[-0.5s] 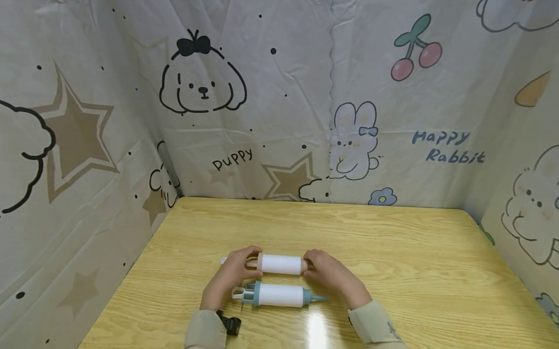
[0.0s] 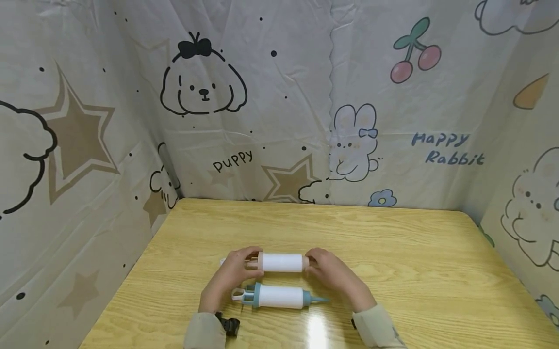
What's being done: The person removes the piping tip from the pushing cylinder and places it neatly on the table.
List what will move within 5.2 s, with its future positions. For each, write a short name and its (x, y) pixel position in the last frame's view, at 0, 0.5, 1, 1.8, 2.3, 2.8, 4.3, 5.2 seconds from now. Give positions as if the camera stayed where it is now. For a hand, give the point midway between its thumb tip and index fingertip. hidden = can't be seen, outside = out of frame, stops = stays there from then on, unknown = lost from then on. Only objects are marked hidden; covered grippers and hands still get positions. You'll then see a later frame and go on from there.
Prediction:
white piping cylinder with pink cap: (282, 263) (283, 256) (285, 253) (308, 254) (322, 255) (322, 254) (319, 254) (316, 257)
pink coupler ring: (306, 263) (308, 256) (311, 254) (334, 255) (349, 256) (348, 256) (345, 258) (343, 260)
thin pink piping tip: hidden (316, 257) (320, 255) (343, 257) (359, 258) (358, 257) hidden (355, 262)
left hand: (264, 258) (263, 252) (265, 248) (287, 249) (300, 250) (300, 250) (297, 250) (294, 253)
right hand: (304, 262) (306, 255) (308, 252) (330, 254) (344, 256) (344, 255) (342, 257) (340, 259)

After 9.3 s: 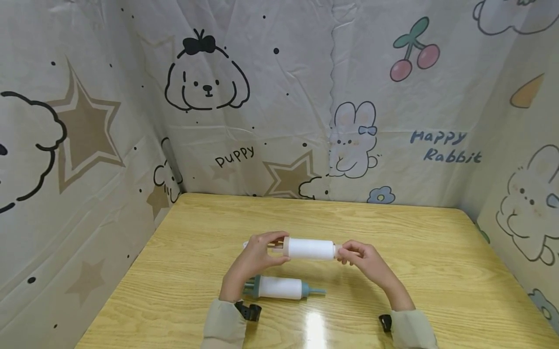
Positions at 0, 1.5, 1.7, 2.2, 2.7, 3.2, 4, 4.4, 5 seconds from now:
white piping cylinder with pink cap: (310, 249) (302, 251) (301, 255) (300, 260) stops
pink coupler ring: (339, 252) (339, 251) (338, 251) (339, 252) (338, 253) (338, 254) (334, 253) (330, 253) (319, 258)
thin pink piping tip: hidden (350, 256) (349, 256) (349, 258) (349, 258) (348, 259) (343, 258) (338, 258) (328, 261)
left hand: (289, 245) (282, 246) (282, 249) (282, 254) (281, 256) (280, 256) (291, 246) (303, 249) (314, 256)
right hand: (336, 250) (336, 249) (336, 250) (335, 251) (335, 252) (335, 252) (331, 253) (327, 254) (317, 257)

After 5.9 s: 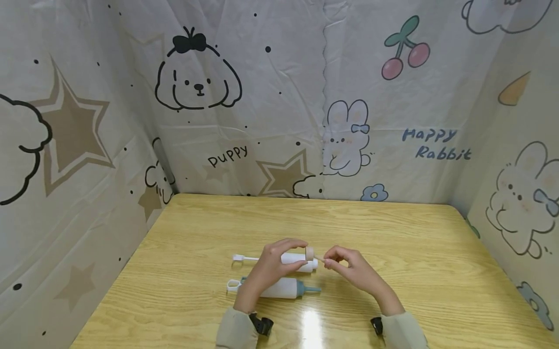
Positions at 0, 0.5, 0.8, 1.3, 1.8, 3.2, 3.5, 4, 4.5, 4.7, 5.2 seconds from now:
pink coupler ring: (310, 253) (311, 256) (312, 258) (312, 259) (311, 257) (357, 257) (366, 259) (380, 261) stops
thin pink piping tip: (319, 259) (316, 261) (306, 257) (304, 258) (303, 257) (320, 254) (325, 254) (334, 255) (342, 257) stops
left hand: (306, 251) (307, 255) (308, 257) (306, 257) (305, 255) (319, 252) (324, 252) (333, 254) (340, 256) stops
right hand: (323, 258) (319, 260) (316, 260) (316, 260) (310, 256) (353, 255) (363, 256) (376, 259) stops

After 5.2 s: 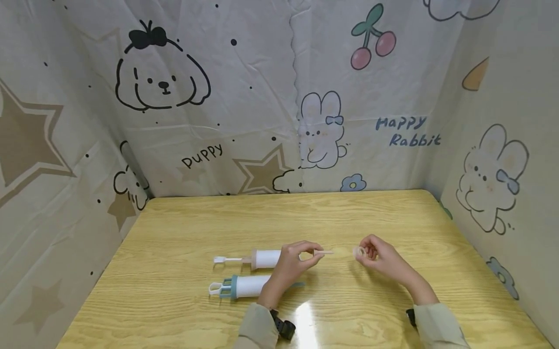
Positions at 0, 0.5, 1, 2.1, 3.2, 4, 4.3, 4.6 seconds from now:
thin pink piping tip: (322, 252) (323, 252) (324, 252) (334, 258) (335, 264) stops
left hand: (321, 250) (322, 251) (323, 251) (335, 257) (329, 263) (329, 263) (333, 256) (321, 253)

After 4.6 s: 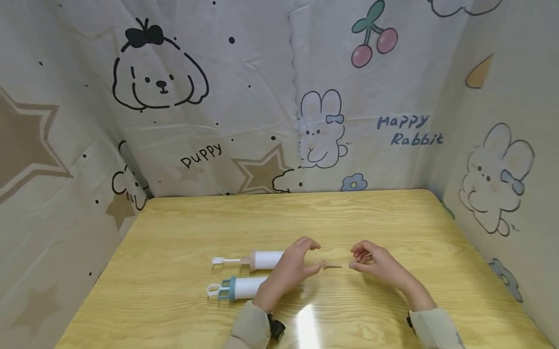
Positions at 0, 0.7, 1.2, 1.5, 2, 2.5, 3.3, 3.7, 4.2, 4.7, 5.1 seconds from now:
white piping cylinder with teal ends: (253, 287) (253, 287) (253, 287) (256, 287) (256, 289) (262, 282) (279, 280) (289, 282) stops
left hand: (320, 254) (278, 268) (247, 276) (237, 282) (235, 287) (238, 279) (252, 278) (261, 279) (261, 277) stops
right hand: (348, 255) (302, 270) (285, 281) (282, 284) (283, 286) (289, 277) (309, 278) (318, 280) (321, 268) (319, 276) (314, 275)

